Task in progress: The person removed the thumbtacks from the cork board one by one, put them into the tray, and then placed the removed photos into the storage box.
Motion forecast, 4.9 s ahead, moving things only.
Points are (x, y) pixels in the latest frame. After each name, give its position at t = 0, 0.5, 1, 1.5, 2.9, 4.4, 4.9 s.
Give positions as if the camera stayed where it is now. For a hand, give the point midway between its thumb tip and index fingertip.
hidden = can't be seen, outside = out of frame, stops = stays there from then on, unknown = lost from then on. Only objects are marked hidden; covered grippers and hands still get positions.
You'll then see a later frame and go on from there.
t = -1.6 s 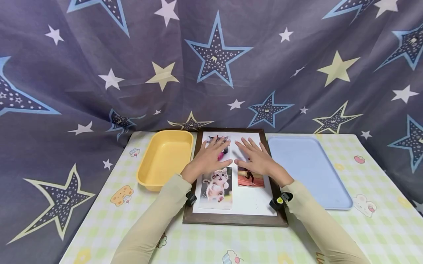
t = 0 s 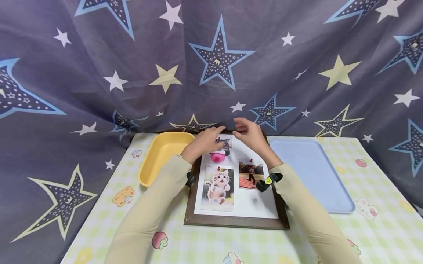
left hand: (219, 134) (217, 140) (218, 149) (216, 153) unknown
right hand: (228, 126) (226, 123) (223, 127) (216, 131) (214, 139) stops

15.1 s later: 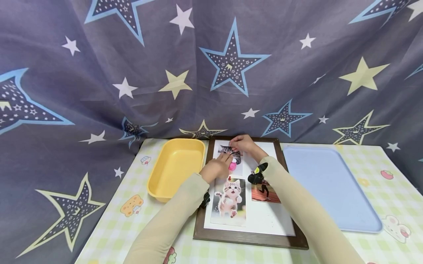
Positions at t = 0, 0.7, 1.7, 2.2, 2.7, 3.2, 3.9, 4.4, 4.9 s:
red thumbtack: (230, 144) (232, 142) (256, 138) (276, 139) (294, 142) (304, 145) (312, 150) (315, 153) (314, 154)
right hand: (224, 143) (226, 141) (250, 136) (270, 136) (287, 139) (298, 142) (305, 147) (308, 149) (307, 151)

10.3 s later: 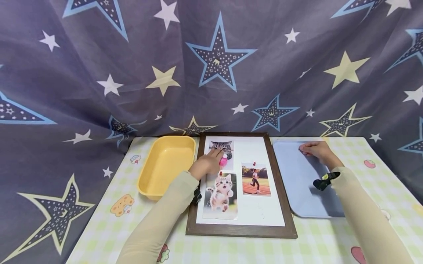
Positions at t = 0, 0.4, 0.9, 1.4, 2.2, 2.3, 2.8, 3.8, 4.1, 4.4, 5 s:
right hand: (292, 148) (292, 148) (292, 148) (292, 147) (284, 138) (277, 135) (251, 134) (230, 142) (230, 142) (230, 141) (228, 144)

